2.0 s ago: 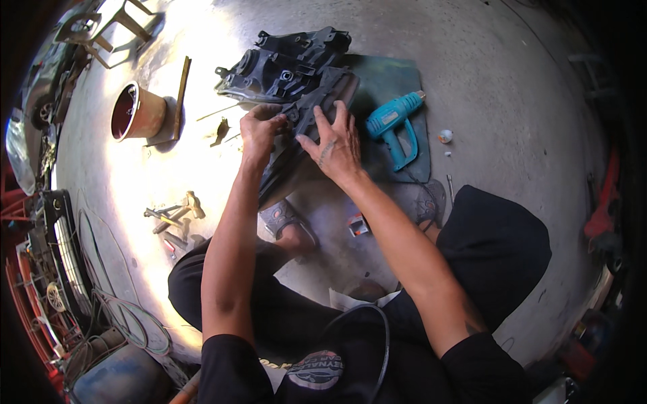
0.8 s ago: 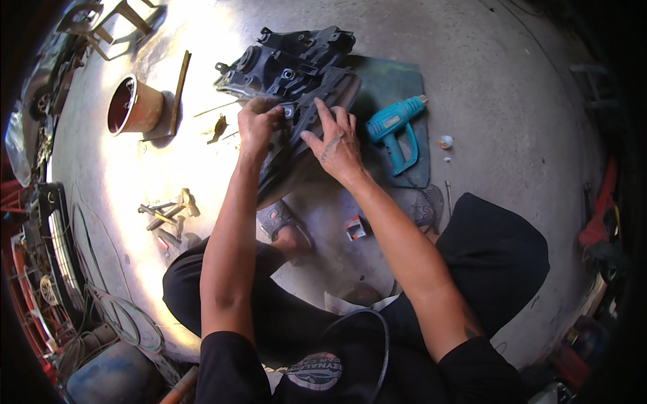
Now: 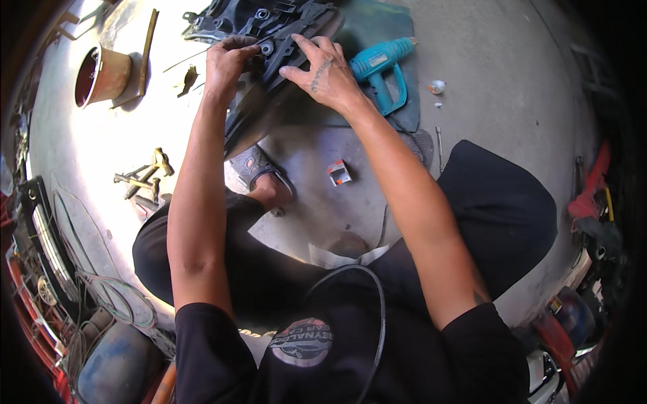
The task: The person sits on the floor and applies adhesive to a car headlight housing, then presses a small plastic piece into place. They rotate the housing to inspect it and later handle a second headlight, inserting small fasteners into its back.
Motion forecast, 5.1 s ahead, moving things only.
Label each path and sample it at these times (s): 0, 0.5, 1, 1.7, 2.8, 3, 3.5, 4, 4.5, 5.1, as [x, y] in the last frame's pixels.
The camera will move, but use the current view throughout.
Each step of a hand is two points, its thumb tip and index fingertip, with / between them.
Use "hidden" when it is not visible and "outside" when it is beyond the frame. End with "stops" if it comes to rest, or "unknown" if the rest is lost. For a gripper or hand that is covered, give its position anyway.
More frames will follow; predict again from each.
black car headlight housing: [275, 71] [270, 75] [275, 72] [279, 71] [279, 72] [278, 74] [280, 72] [280, 67] [275, 79] [282, 90]
left hand: [257, 48]/[257, 45] [261, 48]/[259, 45] [257, 43]/[254, 43] [262, 53]/[261, 48] [269, 52]/[273, 51] [272, 51]/[274, 51] [264, 54]/[268, 47] [285, 159]/[296, 145] [288, 178]/[307, 147] [303, 223]/[305, 218]
right hand: [283, 74]/[298, 38] [288, 74]/[302, 38] [287, 75]/[306, 37] [288, 76]/[308, 37] [290, 77]/[298, 43] [293, 79]/[303, 44] [295, 82]/[306, 47] [291, 83]/[304, 49] [296, 83]/[312, 48] [313, 94]/[333, 68]

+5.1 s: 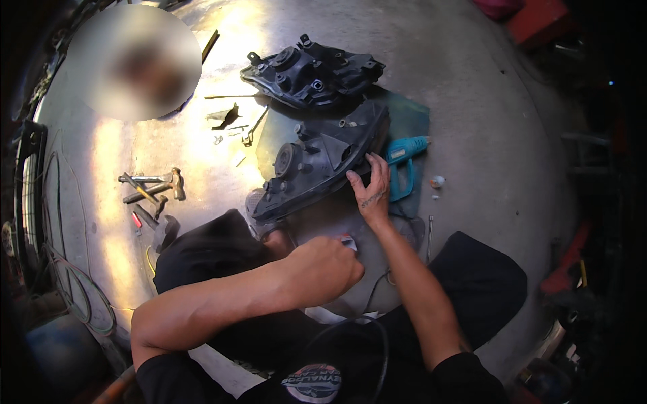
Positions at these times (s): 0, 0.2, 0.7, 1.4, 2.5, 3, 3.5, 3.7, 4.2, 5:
black car headlight housing: [323, 162] [327, 166] [330, 174] [329, 175] [334, 180] [335, 181] [339, 184] stops
left hand: [334, 277]/[336, 273] [327, 287]/[329, 283] [327, 304]/[328, 297] [333, 300]/[330, 299] [331, 310]/[330, 309] [333, 320]/[333, 316] [324, 321]/[317, 316] [324, 319]/[318, 312] [324, 318]/[317, 312] [332, 317]/[327, 317]
right hand: [349, 173]/[368, 155] [354, 182]/[374, 165] [365, 187]/[382, 173] [355, 182]/[377, 168] [372, 171]/[382, 170] [377, 173]/[378, 174] [378, 175]/[376, 179] [382, 176]/[373, 179] [374, 178]/[378, 179] [379, 184]/[379, 181]

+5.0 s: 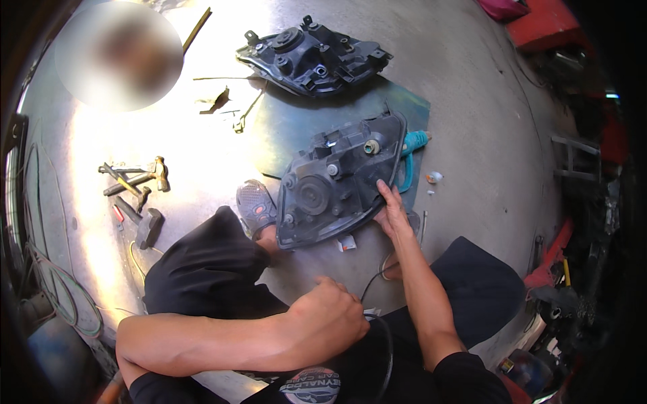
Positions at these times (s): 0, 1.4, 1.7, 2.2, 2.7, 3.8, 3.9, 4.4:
black car headlight housing: [341, 182] [341, 179] [340, 180] [336, 167] [296, 150] [308, 155] stops
left hand: [344, 328]/[337, 326] [339, 318]/[333, 314] [345, 319]/[339, 316] [353, 321]/[346, 313] [337, 323]/[330, 316] [339, 311]/[336, 305] [339, 308]/[337, 303] [350, 297]/[352, 292]
right hand: [383, 182]/[380, 176] [381, 179]/[375, 173] [382, 183]/[378, 176] [389, 170]/[377, 162] [333, 172]/[328, 162] [327, 184]/[326, 182] [330, 184]/[329, 182] [372, 179]/[365, 170]

